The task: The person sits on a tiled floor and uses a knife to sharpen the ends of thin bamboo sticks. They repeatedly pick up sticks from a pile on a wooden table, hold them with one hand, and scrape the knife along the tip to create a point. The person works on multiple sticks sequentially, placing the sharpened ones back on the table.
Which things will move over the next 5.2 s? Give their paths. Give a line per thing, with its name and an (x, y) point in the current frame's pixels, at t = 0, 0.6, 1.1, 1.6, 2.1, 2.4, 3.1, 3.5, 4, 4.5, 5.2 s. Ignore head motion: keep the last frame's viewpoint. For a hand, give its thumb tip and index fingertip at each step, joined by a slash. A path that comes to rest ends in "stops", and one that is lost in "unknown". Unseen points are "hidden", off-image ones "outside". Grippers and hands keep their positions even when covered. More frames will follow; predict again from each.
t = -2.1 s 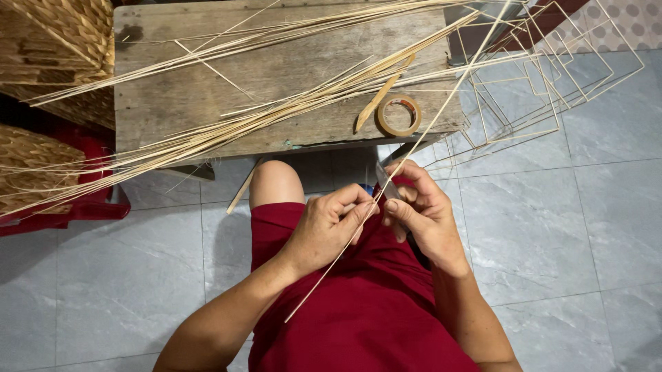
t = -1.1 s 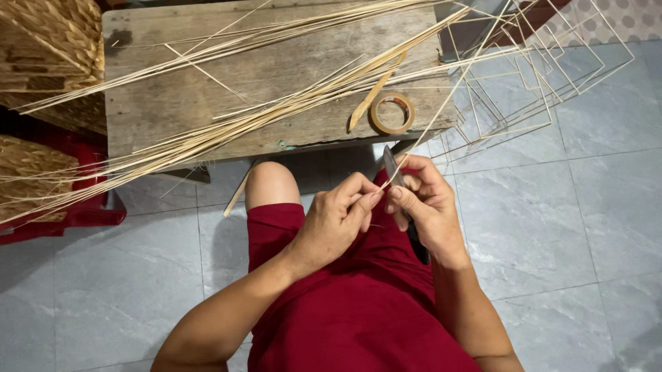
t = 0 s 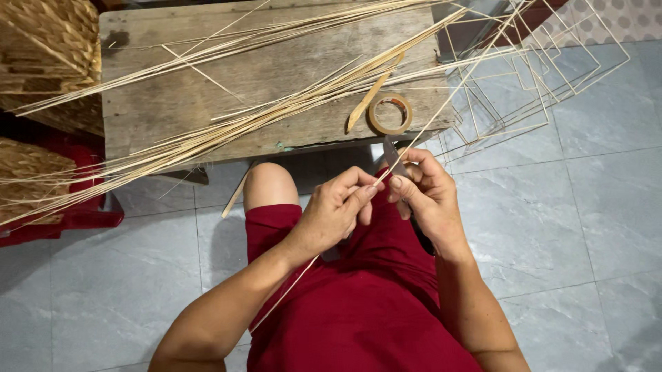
black-handled knife: (408, 196) (453, 173) (506, 158) (405, 180) (385, 185) (379, 189) (379, 189) (380, 190) (378, 192) (423, 174) (395, 211)
thin bamboo stick: (389, 174) (374, 192) (302, 216) (354, 180) (229, 100) (214, 84) (239, 83) stops
thin bamboo stick: hidden hidden hidden hidden hidden hidden hidden (302, 96) (324, 85) (390, 163) (364, 166)
left hand: (373, 185)/(379, 191) (333, 220)/(339, 224) (290, 225)/(298, 226) (345, 189)/(351, 185) (250, 93)/(254, 89) (240, 86)/(244, 80) (303, 96)/(299, 93) (306, 95)/(304, 93) (328, 93)/(330, 88) (331, 191)/(331, 183) (353, 183)/(358, 157)
right hand: (396, 179)/(396, 158) (449, 147)/(451, 131) (515, 125)/(518, 112) (396, 152)/(384, 154) (379, 153)/(364, 151) (374, 157)/(356, 157) (369, 161)/(353, 161) (370, 162)/(354, 162) (370, 160)/(354, 159) (424, 145)/(414, 145) (425, 174)/(372, 145)

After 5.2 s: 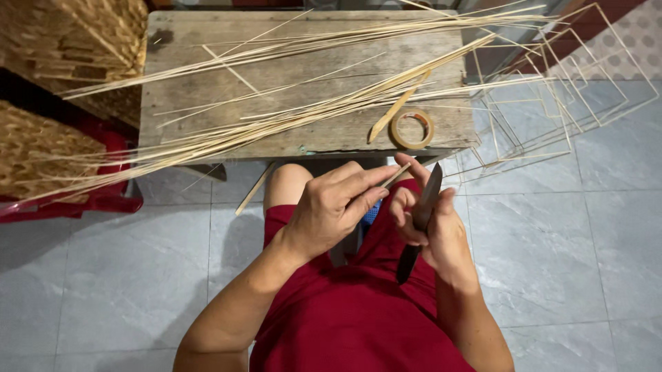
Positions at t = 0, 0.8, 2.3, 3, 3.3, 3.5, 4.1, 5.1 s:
black-handled knife: (420, 222) (419, 248) (411, 241) (420, 242) (414, 240) (431, 240) (432, 239) (420, 216)
thin bamboo stick: (395, 176) (404, 180) (413, 172) (409, 173) (407, 172) (416, 172) (421, 169) (492, 147)
left hand: (383, 192)/(390, 167) (393, 194)/(401, 171) (406, 190)/(409, 171) (398, 181)/(401, 169) (399, 178)/(401, 165) (401, 187)/(400, 174) (393, 183)/(403, 171) (361, 195)/(380, 220)
right hand: (454, 188)/(401, 158) (433, 213)/(417, 173) (423, 204)/(422, 172) (440, 203)/(420, 169) (428, 198)/(414, 167) (449, 201)/(434, 165) (444, 197)/(426, 163) (411, 218)/(403, 196)

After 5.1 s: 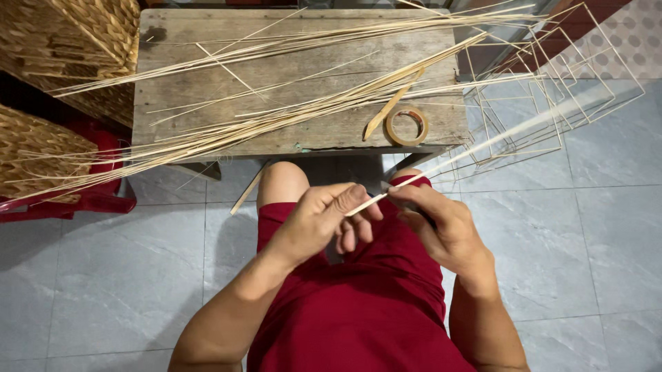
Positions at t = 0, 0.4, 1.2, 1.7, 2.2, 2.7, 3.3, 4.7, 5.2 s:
black-handled knife: (416, 213) (416, 217) (449, 204) (414, 205) (444, 195) (418, 193) (454, 189) (424, 199) (406, 195)
thin bamboo stick: (486, 145) (462, 112) (461, 152) (420, 156) (428, 167) (400, 175) (383, 200) (376, 161) (263, 127)
thin split bamboo strip: hidden hidden hidden hidden hidden hidden hidden (388, 178) (260, 123)
left hand: (358, 191)/(377, 217) (367, 207)/(371, 224) (339, 257)/(341, 270) (376, 197)/(383, 202) (335, 234)/(340, 241) (352, 222)/(362, 227) (340, 234)/(347, 243) (350, 209)/(356, 208) (278, 122)/(279, 119)
right hand: (407, 215)/(399, 193) (392, 216)/(413, 177) (444, 184)/(450, 155) (394, 201)/(399, 175) (432, 180)/(438, 155) (408, 185)/(414, 159) (444, 168)/(452, 144) (417, 173)/(409, 166) (398, 168)/(389, 162)

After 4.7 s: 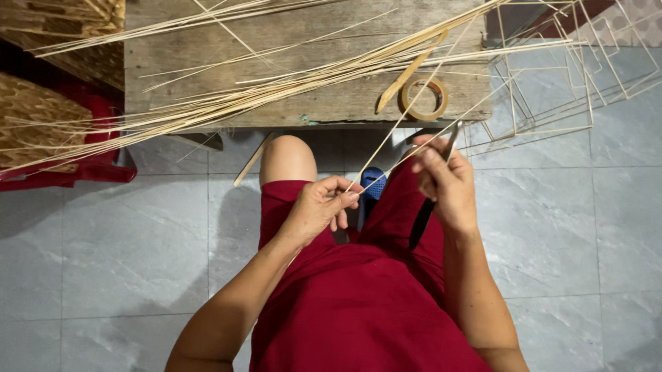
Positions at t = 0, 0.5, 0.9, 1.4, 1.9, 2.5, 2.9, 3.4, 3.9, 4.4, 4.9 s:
black-handled knife: (435, 186) (415, 179) (408, 189) (395, 189) (386, 193) (414, 209) (439, 227) (436, 245) (434, 242) (434, 242) (430, 236)
thin bamboo stick: (385, 142) (261, 101) (232, 51) (289, 13) (380, 138) (415, 143) (412, 113) stops
thin split bamboo strip: (398, 164) (251, 94) (231, 40) (277, 68) stops
left hand: (354, 194)/(360, 192) (278, 95)/(279, 92) (254, 49)/(250, 46) (291, 22)/(299, 8) (383, 66)/(382, 41) (398, 221)/(422, 217) (415, 176)/(426, 152) (418, 188)/(442, 162) (424, 190)/(443, 158) (426, 192)/(447, 159) (424, 183)/(449, 151)
right hand: (429, 157)/(421, 149) (409, 150)/(398, 142) (403, 157)/(392, 153) (386, 157)/(372, 153) (373, 166)/(367, 172) (421, 158)/(397, 165) (454, 205)/(448, 154) (441, 223)/(437, 175) (439, 217)/(437, 171) stops

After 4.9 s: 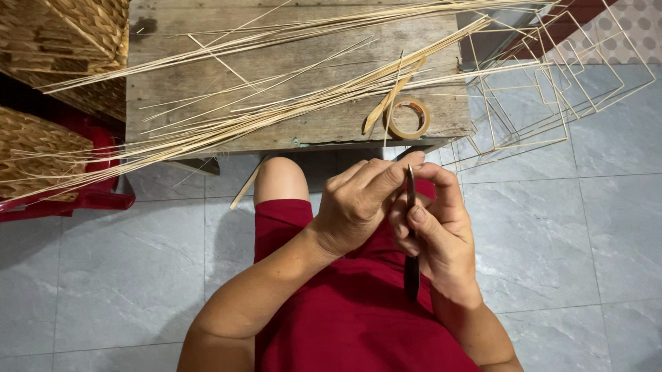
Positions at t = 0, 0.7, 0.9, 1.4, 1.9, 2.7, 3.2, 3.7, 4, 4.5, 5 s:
black-handled knife: (412, 232) (416, 234) (412, 235) (414, 221) (416, 219) (415, 245) (411, 243) (409, 240) (408, 240) (405, 239) (399, 232)
thin bamboo stick: (388, 124) (380, 125) (403, 134) (445, 115) (409, 128) (350, 113) (347, 112) (346, 112) stops
left hand: (403, 184)/(420, 153) (396, 188)/(408, 175) (391, 206)/(405, 196) (371, 206)/(380, 197) (382, 207)/(390, 192) (391, 190)/(401, 176) (385, 189)/(402, 175) (382, 186)/(399, 174) (381, 186)/(397, 173) (384, 186)/(397, 172) (384, 183)/(393, 167)
right hand: (416, 210)/(419, 172) (428, 207)/(403, 188) (423, 197)/(390, 175) (411, 185)/(389, 171) (422, 174)/(390, 167) (420, 227)/(412, 190) (416, 221)/(415, 186) (412, 219)/(413, 185) (412, 219)/(412, 186) (408, 215)/(408, 182) (401, 208)/(407, 176)

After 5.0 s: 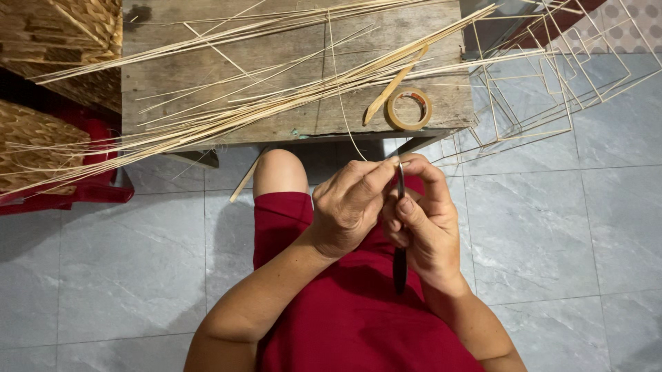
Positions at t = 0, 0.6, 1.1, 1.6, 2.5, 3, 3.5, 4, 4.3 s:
thin bamboo stick: (341, 103) (348, 104) (342, 102) (340, 103) (347, 103) (342, 103) (334, 101) (390, 91) (379, 86)
left hand: (384, 176)/(394, 160) (388, 177)/(393, 164) (387, 176)/(392, 166) (388, 176)/(392, 163) (394, 177)/(393, 165) (391, 177)/(393, 166) (382, 174)/(382, 165) (378, 175)/(374, 163) (371, 167)/(372, 162)
right hand: (402, 202)/(408, 169) (419, 200)/(408, 168) (417, 197)/(409, 170) (411, 194)/(406, 167) (414, 202)/(408, 170) (409, 199)/(403, 169) (403, 193)/(396, 166) (398, 200)/(392, 170) (405, 193)/(386, 165)

